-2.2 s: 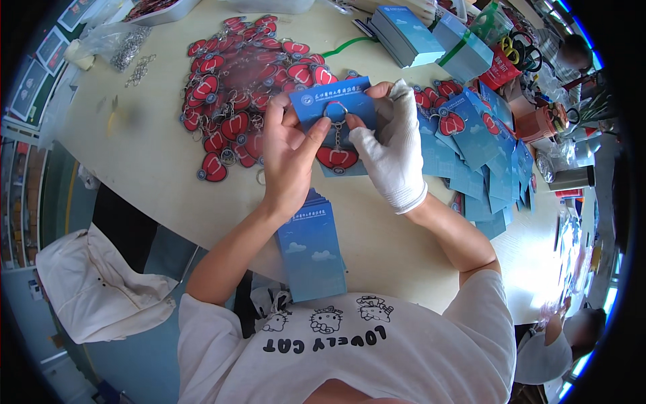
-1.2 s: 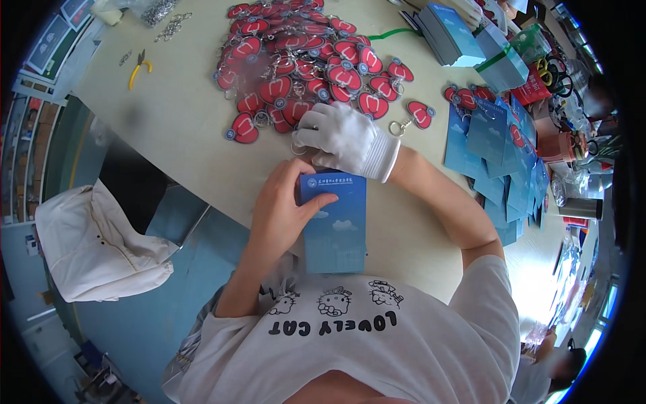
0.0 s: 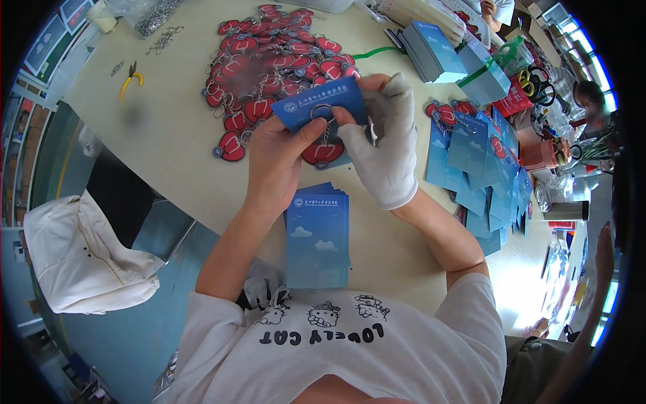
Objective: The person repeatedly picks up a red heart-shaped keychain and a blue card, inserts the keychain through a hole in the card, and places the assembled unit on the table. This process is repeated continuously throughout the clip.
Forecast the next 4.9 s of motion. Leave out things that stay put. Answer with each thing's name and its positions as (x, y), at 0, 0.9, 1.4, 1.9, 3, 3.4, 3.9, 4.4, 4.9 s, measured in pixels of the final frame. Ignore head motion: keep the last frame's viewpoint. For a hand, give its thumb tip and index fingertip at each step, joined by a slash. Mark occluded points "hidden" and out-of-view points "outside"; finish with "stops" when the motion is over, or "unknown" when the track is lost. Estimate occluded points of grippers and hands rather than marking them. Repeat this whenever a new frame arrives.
blue card: (323, 119) (458, 181) (458, 181) hidden hidden hidden hidden hidden hidden
red heart keychain: (323, 150) (443, 136) hidden hidden hidden hidden hidden hidden hidden
blue card: (318, 240) (317, 239) (309, 232) (306, 165) (319, 129) (336, 121) (482, 155) (450, 168) hidden
red heart keychain: hidden hidden (389, 135) (373, 171) (324, 179) (338, 170) (445, 142) (427, 132) hidden
blue card: hidden hidden hidden (321, 245) (321, 245) (321, 245) (321, 245) (314, 236) (309, 233)
left hand: (321, 124)/(317, 107) (308, 217)/(289, 191) (291, 201)/(272, 189) (283, 143)/(275, 130) (309, 129)/(306, 109) (305, 112)/(297, 91) (254, 165)/(239, 145) (308, 206)/(290, 189) (295, 193)/(279, 183)
right hand: (335, 117)/(362, 84) (391, 158)/(389, 142) (406, 130)/(410, 122) (407, 161)/(411, 142) (347, 146)/(362, 98) (340, 132)/(363, 84) (467, 146)/(469, 118) (343, 127)/(343, 95) (389, 114)/(387, 99)

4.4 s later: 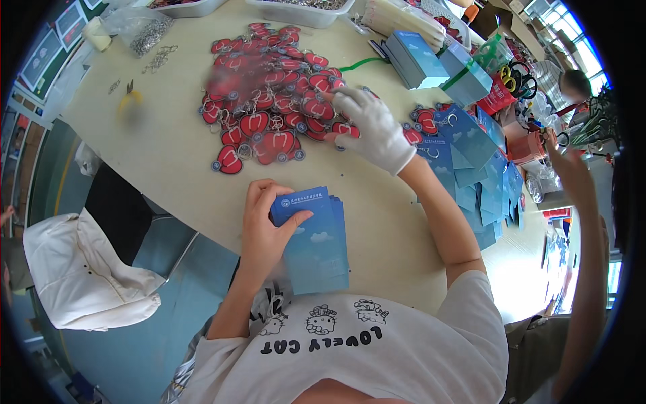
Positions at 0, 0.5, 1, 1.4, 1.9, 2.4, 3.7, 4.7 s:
blue card: (312, 239) (307, 237) (280, 182) (272, 126) (340, 128) (340, 138) hidden hidden
red heart keychain: hidden hidden hidden (321, 127) (342, 151) (334, 167) hidden hidden
blue card: hidden hidden (315, 232) (315, 232) (315, 232) (315, 232) (313, 232) (312, 137)
left hand: (304, 213)/(287, 198) (292, 200)/(276, 192) (246, 157)/(237, 158) (258, 100)/(256, 101) (331, 123)/(320, 106) (326, 117)/(317, 98) (298, 206)/(277, 196) (298, 107)/(295, 102)
right hand: (333, 137)/(331, 107) (375, 122)/(372, 107) (377, 125)/(371, 109) (343, 138)/(339, 125) (353, 121)/(353, 111) (345, 121)/(345, 99) (445, 108)/(452, 84) (352, 119)/(338, 113)

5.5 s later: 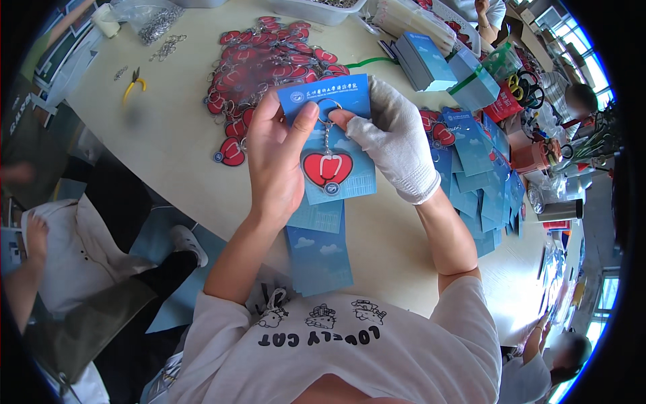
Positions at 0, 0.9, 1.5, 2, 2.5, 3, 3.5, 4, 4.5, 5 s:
blue card: (332, 138) (383, 135) (462, 141) hidden hidden hidden hidden hidden hidden hidden
red heart keychain: (328, 168) (343, 150) hidden hidden hidden hidden hidden hidden hidden hidden
blue card: (317, 210) (317, 210) (317, 210) (317, 210) (317, 210) (371, 190) (356, 191) (333, 183) (309, 201) (313, 216)
pile of red heart keychains: (271, 76) (271, 76) (282, 87) (295, 71) (303, 82) stops
pile of blue cards with keychains: (474, 174) (474, 174) (474, 174) (474, 174) (493, 178) (494, 186) (489, 199) (502, 233) stops
blue card with red heart keychain: hidden hidden hidden hidden hidden hidden (495, 135) (495, 135) (486, 131) (525, 198)
left hand: (313, 100)/(313, 93) (282, 111)/(271, 89) (257, 166)/(235, 140) (283, 142)/(270, 109) (314, 167)/(306, 134) (328, 183)/(325, 152) (306, 172)/(306, 148) (286, 170)/(282, 147) (260, 194)/(254, 170) (264, 212)/(259, 193)
right hand: (338, 119)/(340, 87) (391, 129)/(380, 111) (290, 118)/(283, 101) (316, 125)/(301, 96) (425, 150)/(450, 124) (463, 197)/(485, 171) (438, 123)/(450, 114) (485, 183)/(493, 170) (484, 140)/(487, 124) (534, 223)/(533, 208)

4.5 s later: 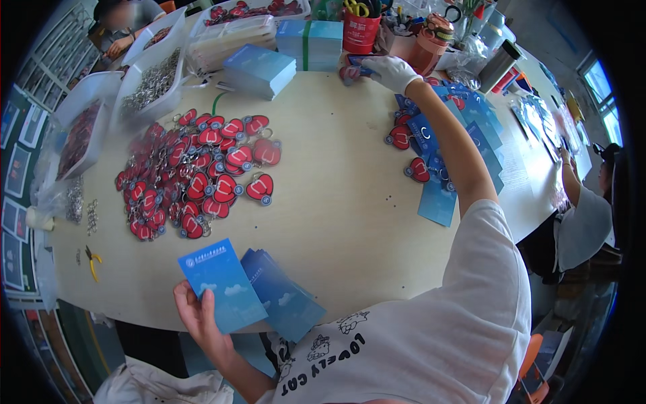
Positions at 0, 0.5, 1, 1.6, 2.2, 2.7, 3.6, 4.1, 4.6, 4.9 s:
blue card: (222, 286) (238, 290) (236, 291) (227, 305) (241, 290) (178, 259) (164, 186) (169, 205) (164, 210) (177, 212)
red heart keychain: hidden hidden hidden hidden hidden (266, 125) (240, 162) (206, 199) (197, 216) (211, 215)
stack of blue cards: (284, 296) (284, 296) (284, 296) (284, 296) (249, 271) (225, 278) stops
blue card with red heart keychain: (363, 69) (446, 92) hidden hidden hidden hidden hidden hidden hidden hidden
left hand: (208, 291)/(194, 278) (223, 299)/(211, 288) (225, 301)/(203, 289) (221, 310)/(206, 300) (229, 283)/(213, 260) (164, 252)/(160, 238) (164, 170)/(166, 163) (178, 187)/(172, 172) (165, 193)/(162, 178) (180, 189)/(163, 175)
right hand: (372, 77)/(362, 61) (476, 104)/(463, 92) (440, 181)/(428, 159) (413, 164)/(404, 148) (256, 269)/(248, 222) (275, 126)/(280, 112) (231, 130)/(225, 114) (193, 167)/(188, 146) (186, 175)/(176, 138) (192, 177)/(178, 144)

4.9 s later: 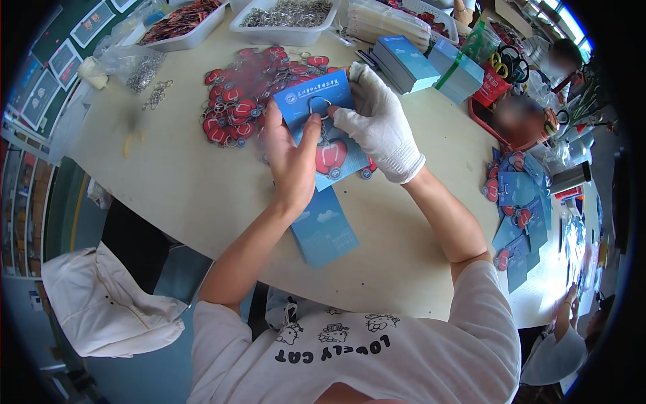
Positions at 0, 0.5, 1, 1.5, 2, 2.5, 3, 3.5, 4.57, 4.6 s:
blue card: (323, 129) (329, 124) (323, 119) (323, 120) (322, 122) (300, 103) (299, 104) (292, 107) (301, 107) (299, 107)
red heart keychain: (329, 156) (333, 153) (334, 146) (326, 150) (328, 152) (315, 132) (317, 138) stops
left hand: (315, 112)/(305, 90) (322, 117)/(311, 90) (315, 111)/(304, 87) (313, 111)/(303, 87) (311, 109)/(307, 87) (294, 109)/(281, 88) (296, 116)/(279, 97) (288, 123)/(269, 107) (293, 109)/(275, 89) (292, 107)/(274, 88)
right hand: (335, 110)/(337, 74) (333, 106)/(336, 76) (348, 95)/(346, 62) (341, 100)/(339, 69) (345, 103)/(336, 68) (343, 114)/(348, 76) (344, 130)/(339, 108) (335, 138)/(319, 111) (344, 115)/(343, 91) (349, 106)/(352, 78)

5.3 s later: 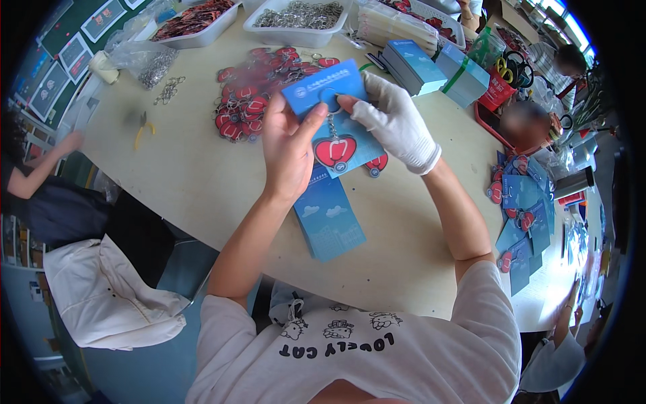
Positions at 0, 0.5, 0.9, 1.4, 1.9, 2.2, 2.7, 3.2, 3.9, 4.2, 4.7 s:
blue card: (332, 118) (478, 146) (465, 149) stops
red heart keychain: (335, 149) (478, 165) hidden hidden hidden hidden hidden hidden hidden hidden hidden
blue card: (328, 214) (328, 212) (316, 214) (301, 140) (314, 108) (322, 111) (325, 113) (321, 119) (463, 132) stops
red heart keychain: hidden hidden hidden (335, 111) (332, 130) (338, 126) (326, 132) (325, 140) (463, 151) stops
blue card: hidden hidden hidden (325, 213) (325, 213) (325, 213) (325, 213) (325, 213) (309, 204) (290, 142) (306, 115)
red heart keychain: hidden hidden hidden hidden hidden hidden hidden hidden hidden (336, 101) (311, 151)
blue card: hidden hidden hidden hidden hidden hidden hidden hidden hidden (317, 189) (328, 196)
left hand: (328, 108)/(315, 86) (301, 193)/(283, 175) (293, 194)/(278, 186) (267, 116)/(266, 111) (293, 80)/(286, 76) (322, 97)/(320, 82) (312, 95)/(316, 86) (307, 98)/(302, 81) (289, 189)/(272, 180) (276, 134)/(280, 137) (294, 108)/(293, 98)
right hand: (346, 105)/(339, 90) (467, 112)/(470, 99) (323, 105)/(332, 98) (345, 90)/(341, 82) (349, 87)/(337, 82) (342, 86)/(333, 77) (337, 82)/(337, 65) (333, 95)/(329, 70) (342, 106)/(339, 95) (352, 83)/(346, 81) (328, 101)/(319, 97)

